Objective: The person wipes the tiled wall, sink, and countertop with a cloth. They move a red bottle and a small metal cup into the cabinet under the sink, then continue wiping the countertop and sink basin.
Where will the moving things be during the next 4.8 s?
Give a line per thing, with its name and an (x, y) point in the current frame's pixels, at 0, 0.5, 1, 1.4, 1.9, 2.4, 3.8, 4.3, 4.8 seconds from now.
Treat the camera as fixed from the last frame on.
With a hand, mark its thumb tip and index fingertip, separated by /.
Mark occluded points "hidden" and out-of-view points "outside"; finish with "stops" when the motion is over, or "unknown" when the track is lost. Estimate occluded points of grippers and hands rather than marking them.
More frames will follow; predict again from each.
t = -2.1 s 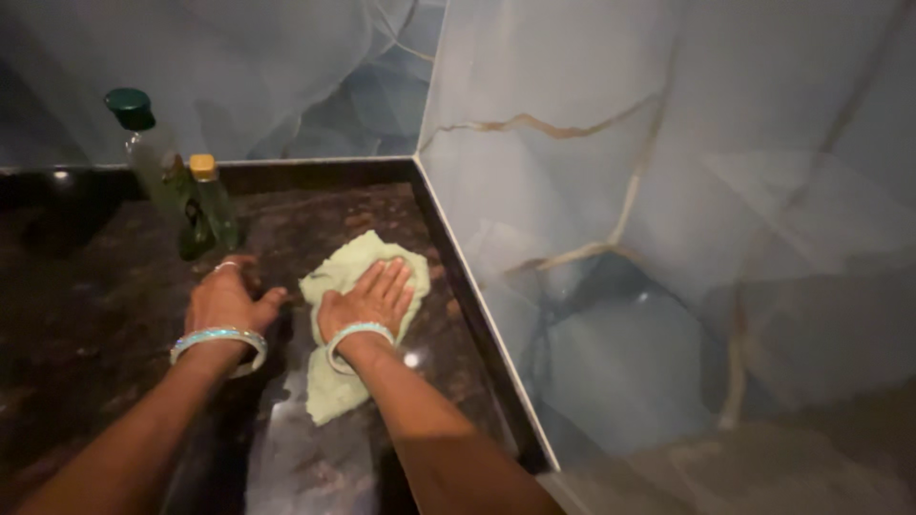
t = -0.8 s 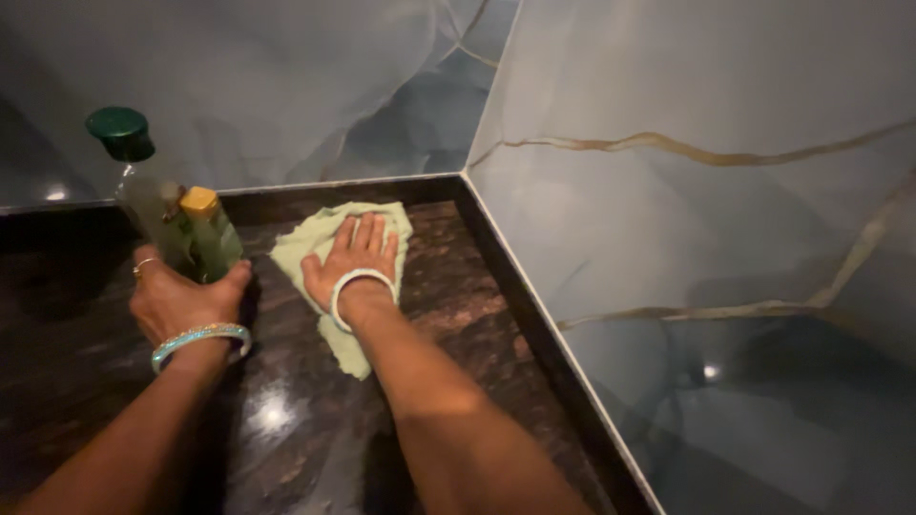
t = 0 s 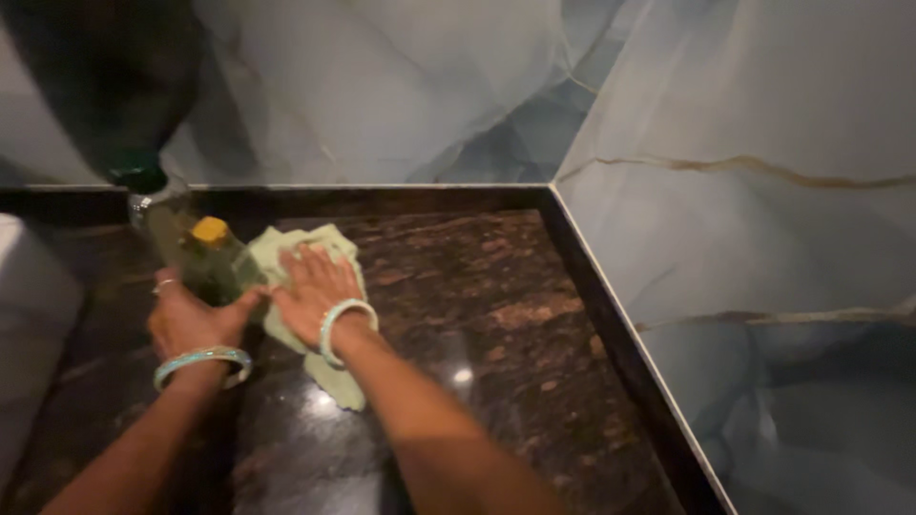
light green cloth: (308, 283) (323, 293) (323, 293) (323, 293) (323, 293) (323, 293) (335, 305) (376, 265) (355, 259)
tall clear bottle with green cap: (167, 229) (149, 229) (163, 238) (323, 201) (494, 175) (551, 151) (579, 173) stops
small green bottle with yellow cap: (226, 263) (219, 257) (233, 264) (372, 225) (546, 208) (559, 203) (580, 215) stops
left hand: (261, 290)/(187, 269) (220, 298)/(162, 258) (219, 297)/(186, 272) (338, 262)/(312, 227) (482, 230)/(460, 193) (526, 208)/(515, 178) (301, 211)/(292, 194) (249, 288)/(230, 255) (211, 292)/(166, 255)
right hand: (276, 291)/(292, 250) (203, 292)/(249, 206) (217, 285)/(244, 234) (355, 238)/(387, 193) (529, 218)/(562, 191) (540, 216)/(579, 194) (357, 260)/(354, 234) (330, 280)/(354, 235) (293, 268)/(323, 226)

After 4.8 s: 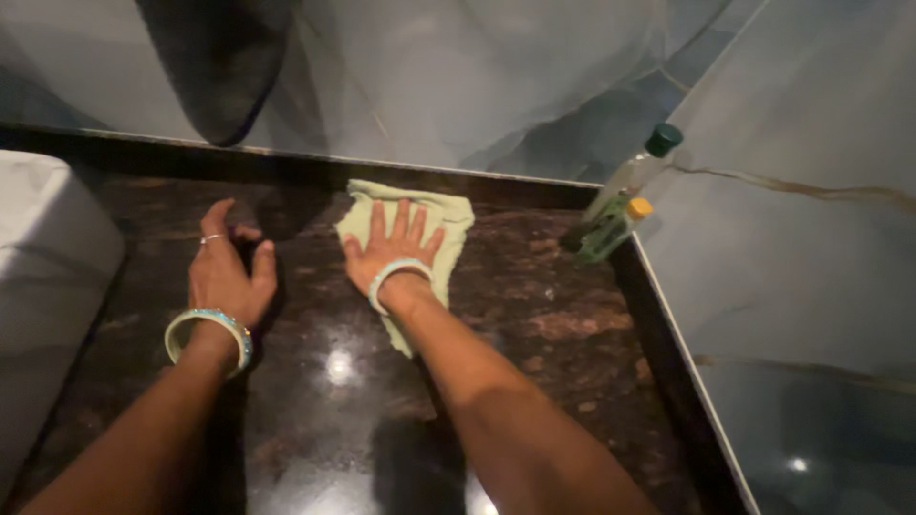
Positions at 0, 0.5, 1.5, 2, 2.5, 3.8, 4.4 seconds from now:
light green cloth: (408, 240) (238, 228) outside outside outside outside hidden
left hand: (262, 250)/(224, 204) (227, 234)/(161, 209) (90, 459)/(101, 426) outside/(106, 510) (249, 474)/(218, 420) outside outside
right hand: (345, 239)/(380, 200) (210, 267)/(199, 225) outside/(141, 459) outside (255, 441)/(229, 374) outside outside

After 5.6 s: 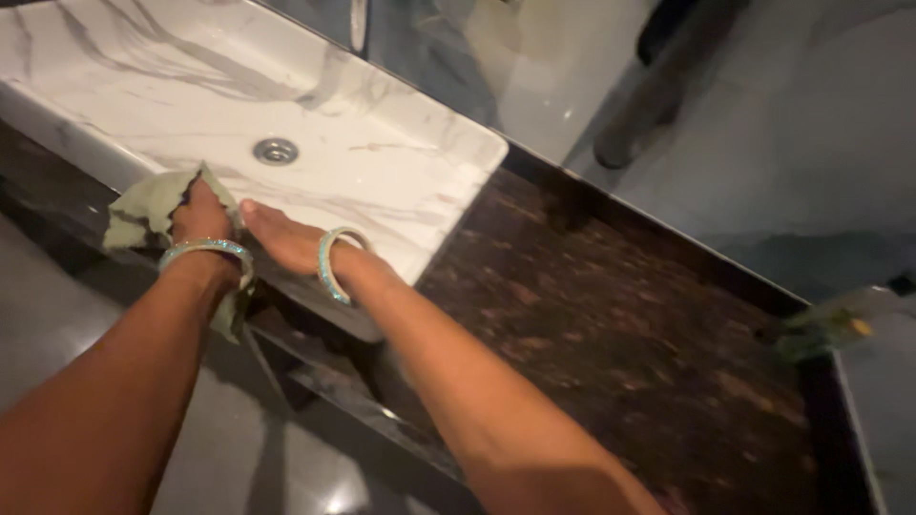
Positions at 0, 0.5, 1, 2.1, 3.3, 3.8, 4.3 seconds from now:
light green cloth: (175, 222) (62, 143) (11, 93) (171, 11) (206, 27) (170, 81) (163, 100)
left hand: (194, 175)/(217, 196) (112, 107)/(122, 135) (45, 62)/(40, 76) (175, 38)/(197, 3) (212, 37)/outside (220, 113)/(225, 109) (182, 21)/(204, 14)
right hand: (245, 210)/(255, 204) (94, 103)/(116, 115) (61, 78)/(89, 106) outside/(161, 5) (227, 57)/(242, 59) (223, 75)/(238, 80) (134, 97)/(150, 83)

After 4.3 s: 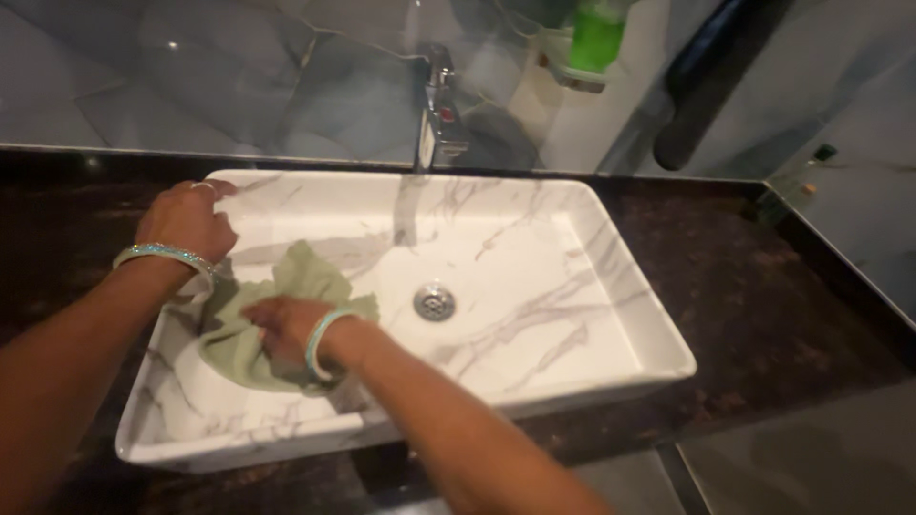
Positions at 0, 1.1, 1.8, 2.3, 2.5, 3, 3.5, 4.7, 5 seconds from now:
light green cloth: (282, 318) (412, 195) (561, 249) (592, 314) (587, 333) (486, 347) (398, 295) (178, 114) (202, 113)
left hand: (224, 217)/(232, 190) (405, 212)/(394, 166) (505, 295)/(508, 249) (490, 329)/(501, 303) (453, 330)/(466, 302) (398, 296)/(406, 270) (300, 287)/(315, 258) (214, 185)/(165, 134) (201, 181)/(174, 111)
right hand: (262, 340)/(243, 311) (393, 237)/(383, 211) (536, 267)/(529, 230) (551, 320)/(571, 288) (537, 332)/(575, 305) (418, 378)/(463, 320) (338, 312)/(377, 270) (174, 100)/(193, 107) (193, 92)/(233, 142)

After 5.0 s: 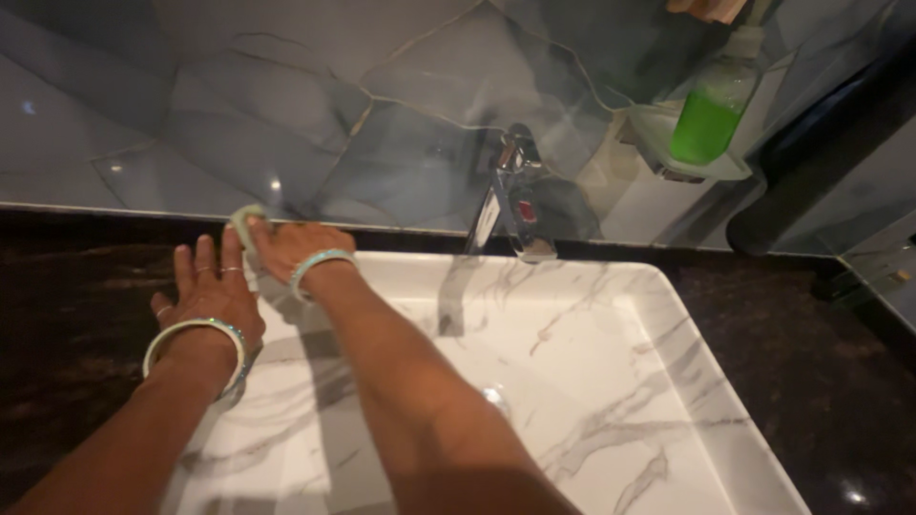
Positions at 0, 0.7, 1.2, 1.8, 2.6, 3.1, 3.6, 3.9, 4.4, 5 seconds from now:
light green cloth: (255, 229) (435, 239) (553, 273) (552, 283) (650, 284) (724, 315) (788, 397) (854, 480) outside outside
left hand: (246, 300)/(227, 227) (324, 316)/(354, 240) (534, 303)/(562, 236) (536, 331)/(530, 244) (613, 358)/(601, 260) (704, 408)/(711, 304) (741, 489)/(740, 381) (762, 506)/(773, 399) (714, 501)/(729, 388) outside
right hand: (250, 214)/(282, 251) (441, 262)/(451, 232) (554, 304)/(538, 283) (554, 302)/(551, 279) (669, 309)/(666, 267) (729, 375)/(746, 326) (812, 463)/(812, 416) outside/(878, 502) outside outside/(645, 500)

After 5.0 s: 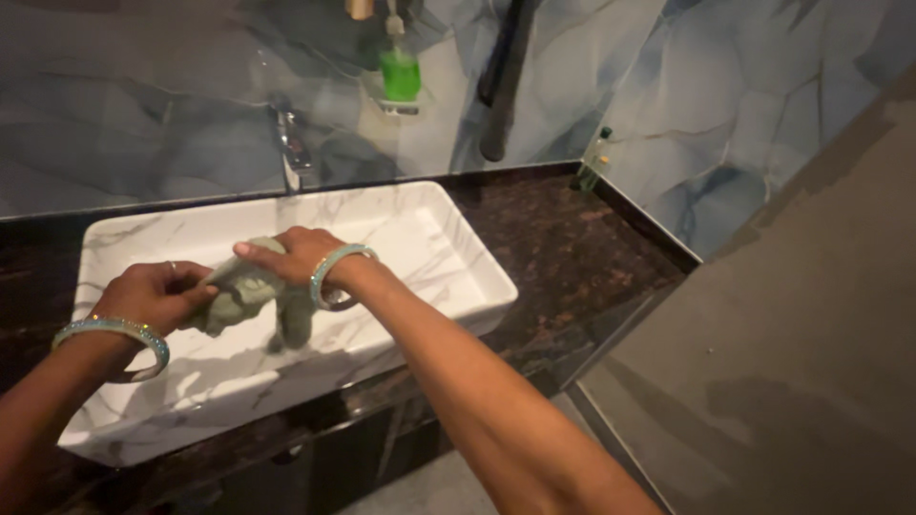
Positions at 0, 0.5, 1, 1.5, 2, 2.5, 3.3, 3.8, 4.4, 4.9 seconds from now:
light green cloth: (250, 289) (230, 272) (255, 253) (74, 306) outside outside outside outside outside outside
left hand: (214, 290)/(215, 283) (152, 244)/(140, 243) (170, 212)/(129, 223) outside outside outside outside outside outside outside
right hand: (232, 250)/(276, 259) (270, 262)/(283, 233) (295, 214)/(304, 198) (126, 230)/(127, 237) outside outside outside outside outside outside

